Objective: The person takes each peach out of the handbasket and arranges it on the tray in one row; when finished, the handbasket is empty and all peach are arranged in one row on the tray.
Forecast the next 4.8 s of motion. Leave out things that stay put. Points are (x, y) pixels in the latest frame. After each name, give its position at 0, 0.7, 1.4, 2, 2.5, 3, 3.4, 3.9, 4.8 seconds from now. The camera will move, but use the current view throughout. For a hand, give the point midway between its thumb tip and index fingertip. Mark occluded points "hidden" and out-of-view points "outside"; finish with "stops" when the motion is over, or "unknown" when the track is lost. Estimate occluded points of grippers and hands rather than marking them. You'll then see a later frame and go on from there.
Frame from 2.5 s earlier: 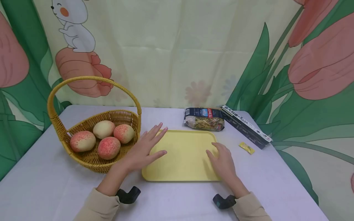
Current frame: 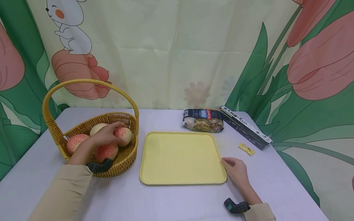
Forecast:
pink and cream peach: (123, 136) (124, 136) (122, 135) (151, 144) (167, 148) (172, 153) (174, 150) (177, 151) (182, 150)
left hand: (127, 134) (129, 134) (129, 135) (157, 146) (172, 150) (177, 155) (180, 151) (181, 151) (185, 149)

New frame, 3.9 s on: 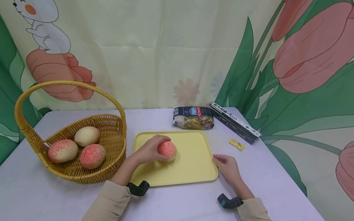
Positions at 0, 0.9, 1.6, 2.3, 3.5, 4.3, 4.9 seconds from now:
pink and cream peach: (167, 151) (173, 150) (182, 146) (191, 143) (204, 147) stops
left hand: (172, 151) (175, 149) (185, 144) (194, 141) (208, 144) (169, 130) (128, 145)

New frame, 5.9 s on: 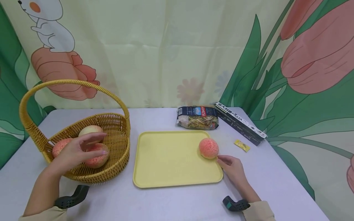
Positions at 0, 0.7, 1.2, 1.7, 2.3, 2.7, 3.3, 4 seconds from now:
pink and cream peach: (96, 155) (96, 155) (96, 155) (97, 153) (109, 148) (134, 150) (160, 159) (163, 160)
left hand: (105, 143) (100, 149) (103, 153) (104, 151) (114, 147) (139, 150) (165, 160) (168, 162)

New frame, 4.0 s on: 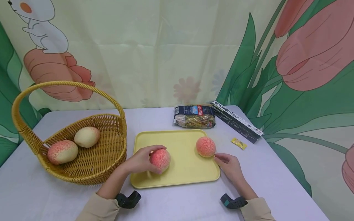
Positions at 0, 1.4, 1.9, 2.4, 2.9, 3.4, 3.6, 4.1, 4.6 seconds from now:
pink and cream peach: (160, 160) (180, 152) (186, 150) stops
left hand: (166, 162) (187, 152) (193, 152) (194, 149) (169, 135) (125, 130) (109, 122) (100, 122) (95, 127)

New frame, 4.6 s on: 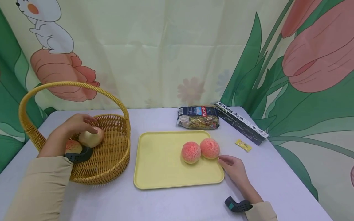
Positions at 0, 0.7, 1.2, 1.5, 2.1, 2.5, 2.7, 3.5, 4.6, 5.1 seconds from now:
pink and cream peach: (91, 137) (92, 137) (93, 137) (100, 135) (110, 132) (117, 139) (124, 140) (153, 155) (157, 161) (159, 161)
left hand: (99, 127) (100, 131) (102, 133) (108, 131) (115, 129) (121, 135) (129, 139) (158, 154) (162, 161) (162, 162)

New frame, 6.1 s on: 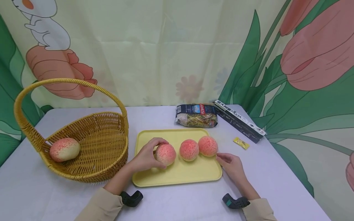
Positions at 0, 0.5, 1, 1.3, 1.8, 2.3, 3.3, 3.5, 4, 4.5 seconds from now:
pink and cream peach: (65, 150) (65, 150) (65, 150) (65, 150) (65, 150) (65, 150) (67, 149) (68, 149) (73, 149) (87, 143)
left hand: (169, 156) (173, 155) (159, 148) (139, 142) (105, 133) (86, 135) (76, 148) (77, 148) (81, 149) (94, 141)

